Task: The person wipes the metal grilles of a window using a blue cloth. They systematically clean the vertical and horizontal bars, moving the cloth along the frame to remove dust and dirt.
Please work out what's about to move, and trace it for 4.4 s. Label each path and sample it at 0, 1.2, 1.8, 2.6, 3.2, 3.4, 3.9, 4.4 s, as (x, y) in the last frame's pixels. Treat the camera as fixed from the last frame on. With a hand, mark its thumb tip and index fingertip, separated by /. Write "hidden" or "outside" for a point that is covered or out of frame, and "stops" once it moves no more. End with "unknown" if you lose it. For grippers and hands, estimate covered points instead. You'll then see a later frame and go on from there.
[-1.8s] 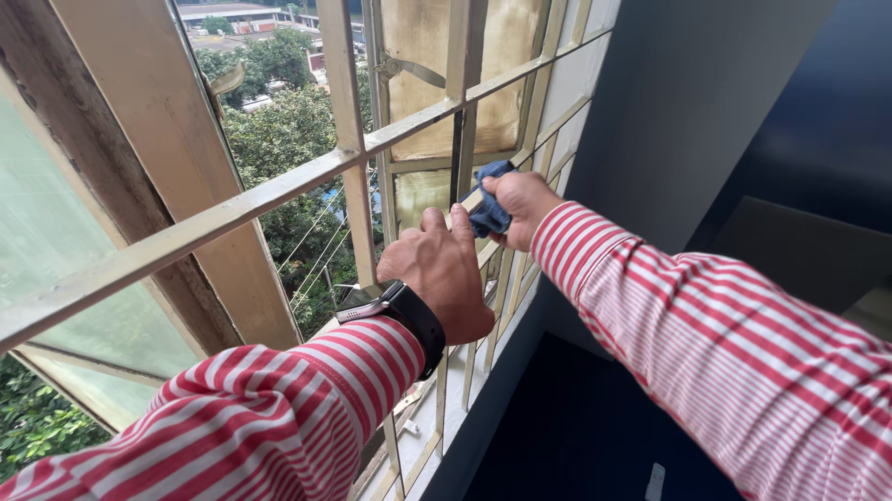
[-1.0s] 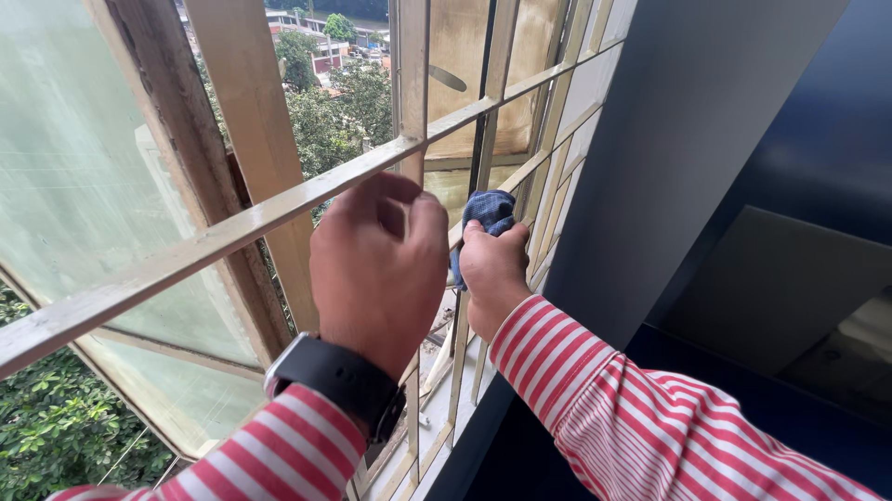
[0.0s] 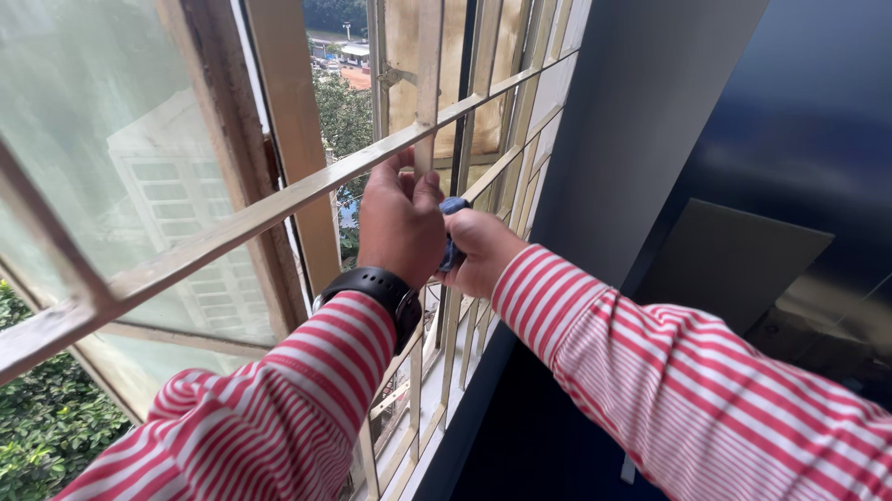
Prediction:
blue cloth: (452, 225) (456, 239) (406, 255) (406, 265) (369, 297) (392, 276) (389, 282) (368, 295)
left hand: (431, 174)/(422, 162) (431, 179)/(404, 146) (391, 264)/(357, 293) (399, 290)/(371, 287) (356, 333)/(325, 354) (323, 359)/(298, 391) (273, 398)/(291, 389) (278, 389)/(274, 402)
right hand: (430, 216)/(423, 217) (418, 255)/(417, 267) (398, 254)/(375, 272) (396, 259)/(375, 274) (387, 258)/(367, 273) (406, 246)/(387, 262) (400, 254)/(389, 269) (387, 267)/(376, 275)

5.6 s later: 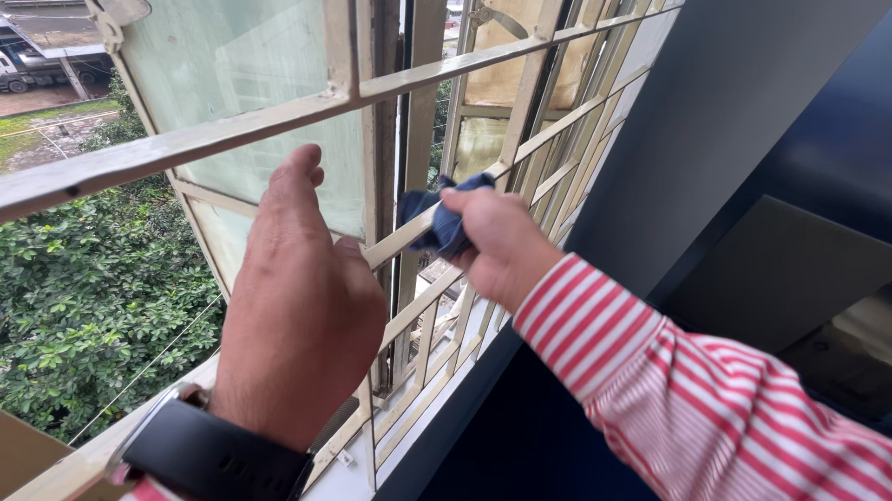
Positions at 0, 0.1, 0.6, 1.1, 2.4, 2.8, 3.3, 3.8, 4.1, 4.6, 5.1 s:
blue cloth: (442, 220) (453, 212) (404, 282) (385, 346) (392, 323) (391, 342) (402, 317) (398, 326) (405, 312) (421, 292) (426, 294)
left hand: (341, 243)/(300, 156) (336, 245)/(302, 163) (341, 257)/(344, 230) (360, 288)/(364, 264) (362, 308)/(353, 316) (370, 315)/(359, 335) (372, 325)/(361, 334) (375, 320)/(359, 336) (385, 316)/(368, 329) (383, 289)/(380, 317) (387, 292)/(375, 329)
right hand: (449, 188)/(448, 201) (459, 179)/(456, 191) (391, 255)/(389, 254) (390, 356)/(368, 309) (436, 338)/(391, 301) (438, 358)/(381, 314) (449, 334)/(399, 295) (452, 338)/(394, 302) (453, 329)/(403, 292) (468, 311)/(422, 272) (480, 312)/(426, 276)

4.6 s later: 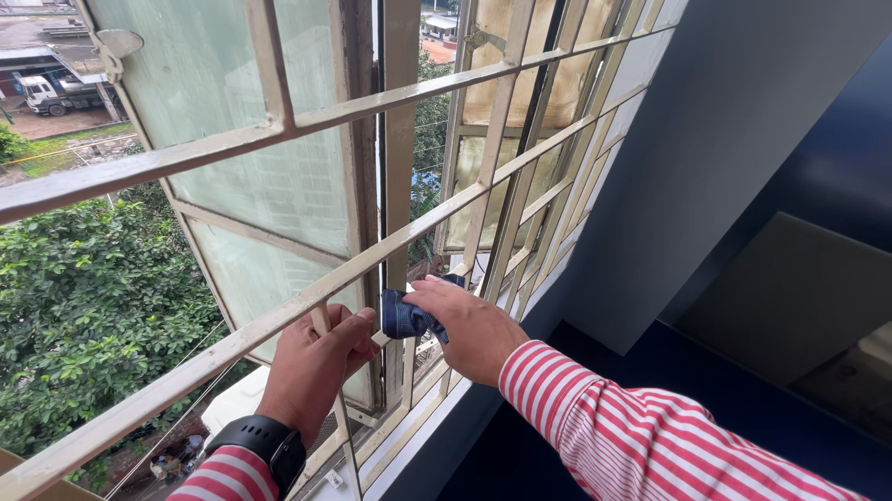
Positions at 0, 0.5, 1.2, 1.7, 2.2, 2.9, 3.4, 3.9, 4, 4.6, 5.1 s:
blue cloth: (406, 316) (411, 318) (437, 293) (385, 358) (411, 318) (435, 295) (385, 352) (388, 357) (411, 325) (417, 343) (485, 315)
left hand: (366, 313)/(362, 340) (370, 315)/(357, 352) (370, 319)/(359, 354) (369, 320)/(355, 348) (372, 322)/(351, 352) (374, 324)/(359, 353) (372, 322)/(356, 350) (371, 320)/(355, 345) (371, 320)/(355, 344) (367, 324)/(353, 361) (381, 378)/(323, 328)
right hand: (452, 336)/(407, 296) (463, 337)/(411, 300) (467, 315)/(438, 278) (436, 371)/(385, 329) (452, 336)/(414, 296) (462, 317)/(438, 278) (428, 374)/(384, 322) (438, 369)/(386, 327) (456, 347)/(409, 305) (427, 367)/(421, 316) (497, 302)/(482, 304)

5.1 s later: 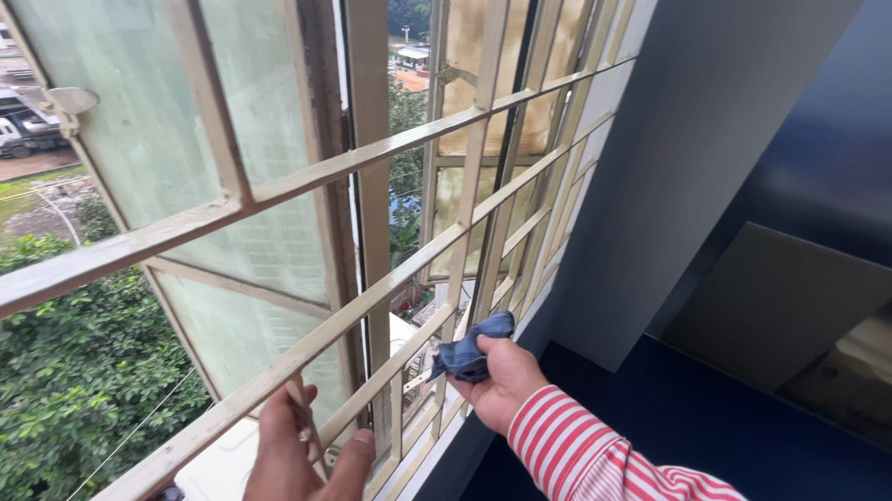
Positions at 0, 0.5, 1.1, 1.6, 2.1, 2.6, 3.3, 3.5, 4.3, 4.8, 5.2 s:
blue cloth: (470, 351) (445, 348) (451, 270) (457, 254) (490, 280) (498, 292) (481, 235) (473, 234) (477, 233) (489, 246) (494, 267)
left hand: (363, 426)/(302, 375) (400, 469)/(319, 403) (430, 303)/(404, 278) (395, 322)/(389, 263) (414, 317)/(401, 258) (494, 311)/(485, 250) (478, 215)/(453, 200) (448, 209)/(438, 187) (437, 224)/(445, 194) (433, 213)/(454, 206) (439, 228)/(451, 231)
right hand: (482, 337)/(467, 339) (460, 332)/(441, 332) (461, 268)/(440, 270) (477, 249)/(459, 248) (529, 270)/(494, 258) (503, 265)/(473, 269) (473, 226)/(470, 238) (473, 236)/(475, 236) (499, 239)/(494, 236) (542, 249)/(523, 236) (540, 259)/(511, 255)

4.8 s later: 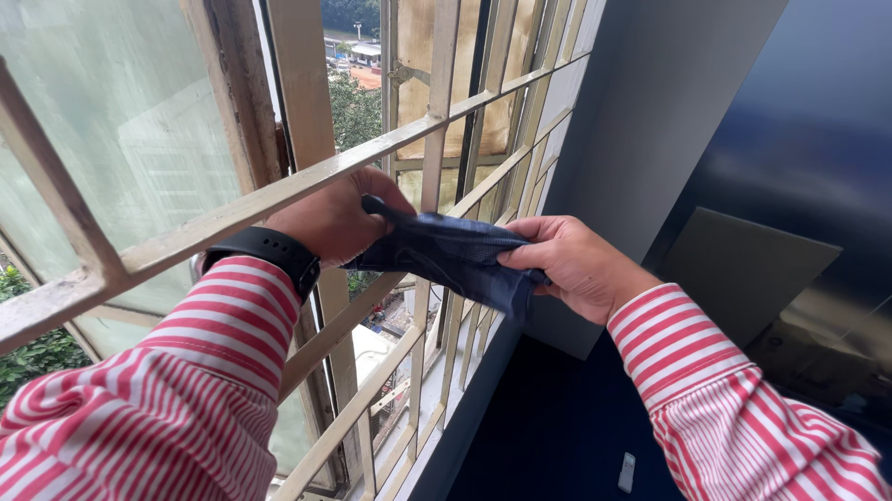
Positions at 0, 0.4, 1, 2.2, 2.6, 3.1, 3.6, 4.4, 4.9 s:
blue cloth: (446, 255) (453, 276) (443, 287) (447, 241) (430, 244) (430, 245) (440, 251) (455, 253) (445, 257)
left hand: (385, 225)/(408, 215) (394, 240)/(406, 241) (414, 257)/(405, 245) (382, 207)/(406, 202) (409, 213)/(407, 208) (396, 220)/(404, 207) (406, 219)/(405, 206) (404, 237)/(415, 249) (397, 236)/(404, 255)
right hand: (500, 254)/(480, 242) (499, 265)/(469, 262) (462, 291)/(449, 280) (511, 260)/(477, 242) (451, 253)/(461, 264) (450, 257)/(449, 246) (468, 270)/(471, 264) (489, 260)/(495, 253) (499, 283)/(504, 286)

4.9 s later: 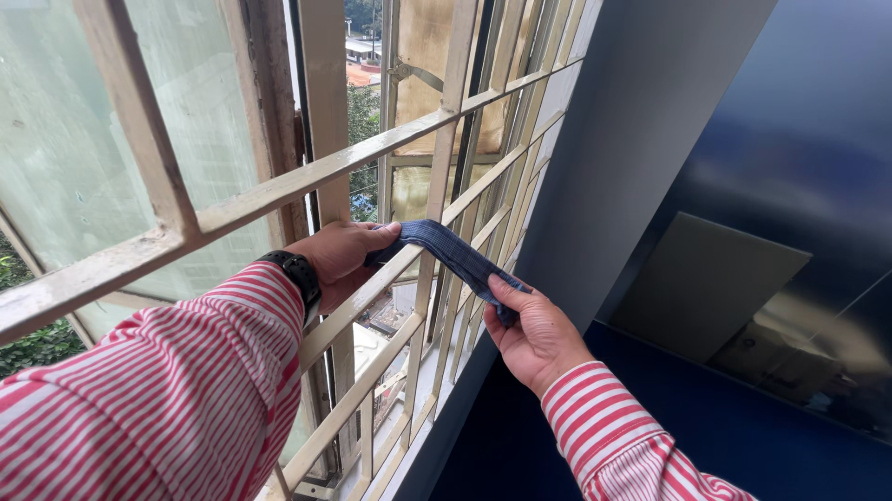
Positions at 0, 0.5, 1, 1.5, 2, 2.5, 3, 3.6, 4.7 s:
blue cloth: (443, 246) (453, 237) (434, 239) (452, 230) (451, 232) (450, 236) (464, 240) (478, 229) (500, 147)
left hand: (396, 224)/(403, 243) (390, 226)/(397, 246) (369, 248)/(371, 274) (396, 192)/(387, 192) (395, 203)/(387, 189) (387, 201)/(389, 191) (394, 214)/(392, 205) (412, 216)/(424, 204) (469, 155)/(474, 163)
right hand: (496, 272)/(500, 276) (521, 240)/(529, 242) (494, 237)/(506, 234) (513, 256)/(525, 255) (520, 259)/(533, 256) (512, 267)/(527, 263) (527, 273)/(540, 268) (570, 229)/(562, 232) (558, 130)/(571, 126)

